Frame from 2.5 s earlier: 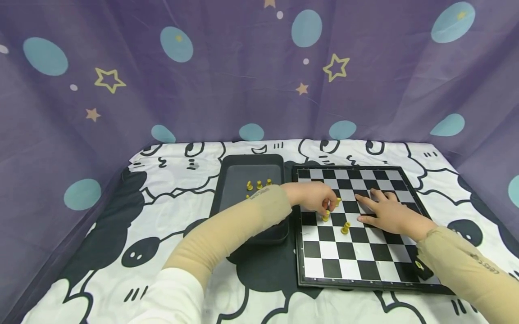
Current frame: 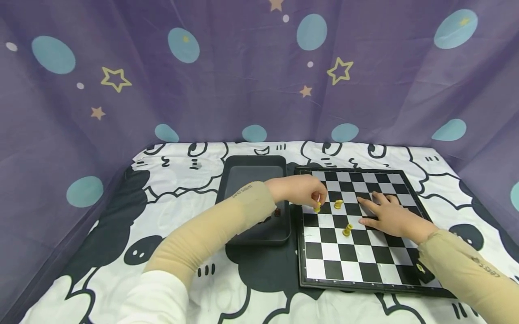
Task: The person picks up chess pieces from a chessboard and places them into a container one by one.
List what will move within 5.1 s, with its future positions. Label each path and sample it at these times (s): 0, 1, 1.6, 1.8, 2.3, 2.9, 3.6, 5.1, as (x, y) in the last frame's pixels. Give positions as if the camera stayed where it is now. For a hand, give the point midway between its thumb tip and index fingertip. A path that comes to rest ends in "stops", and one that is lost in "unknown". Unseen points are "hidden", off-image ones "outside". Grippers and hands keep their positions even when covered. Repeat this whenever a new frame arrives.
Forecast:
yellow chess piece: (318, 207) (286, 199) (272, 207) (270, 209) (267, 212) (267, 212) (267, 213) hidden
left hand: (314, 207) (282, 198) (267, 206) (265, 209) (262, 212) (264, 211) (274, 202) (329, 203)

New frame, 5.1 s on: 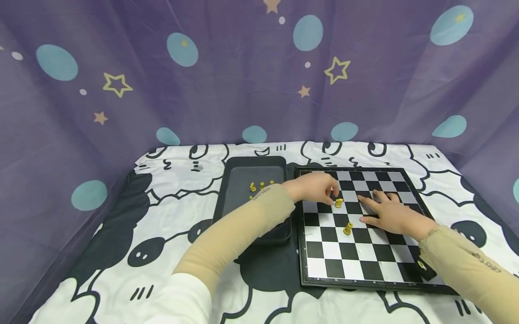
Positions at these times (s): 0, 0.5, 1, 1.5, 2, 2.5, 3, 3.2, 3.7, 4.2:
yellow chess piece: (338, 202) (338, 202) (340, 203) (339, 203) (339, 204) (337, 204) (336, 200) (332, 199) (326, 203) (318, 203)
left hand: (329, 201) (333, 203) (334, 202) (333, 201) (333, 202) (332, 202) (331, 198) (327, 198) (321, 202) (314, 203)

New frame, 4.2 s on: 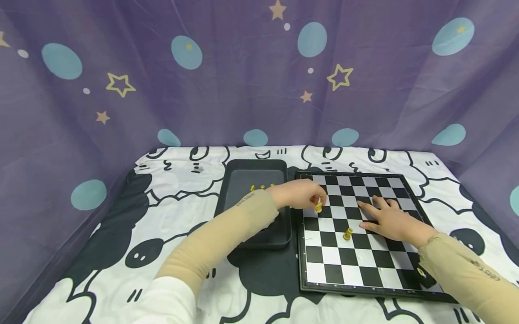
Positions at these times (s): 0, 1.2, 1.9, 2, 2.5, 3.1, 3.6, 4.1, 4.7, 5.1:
yellow chess piece: (319, 207) (271, 202) (258, 215) stops
left hand: (315, 207) (267, 203) (253, 215) (253, 216) (252, 217) (252, 218) (252, 212) (270, 207) (313, 213) (333, 218)

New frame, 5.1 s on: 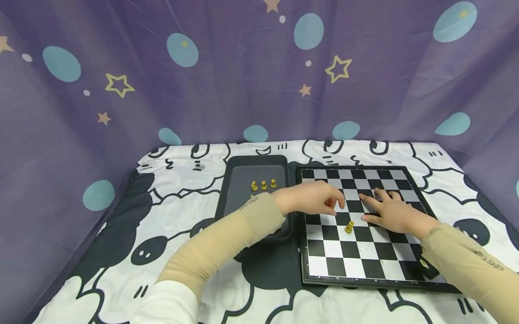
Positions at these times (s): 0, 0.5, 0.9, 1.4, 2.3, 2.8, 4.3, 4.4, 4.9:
yellow chess piece: (349, 227) (349, 227) (349, 227) (348, 229) (349, 227) (350, 222) (274, 194) (268, 194) (247, 188)
left hand: (333, 213) (352, 221) (355, 225) (350, 227) (347, 228) (346, 224) (271, 194) (265, 192) (244, 187)

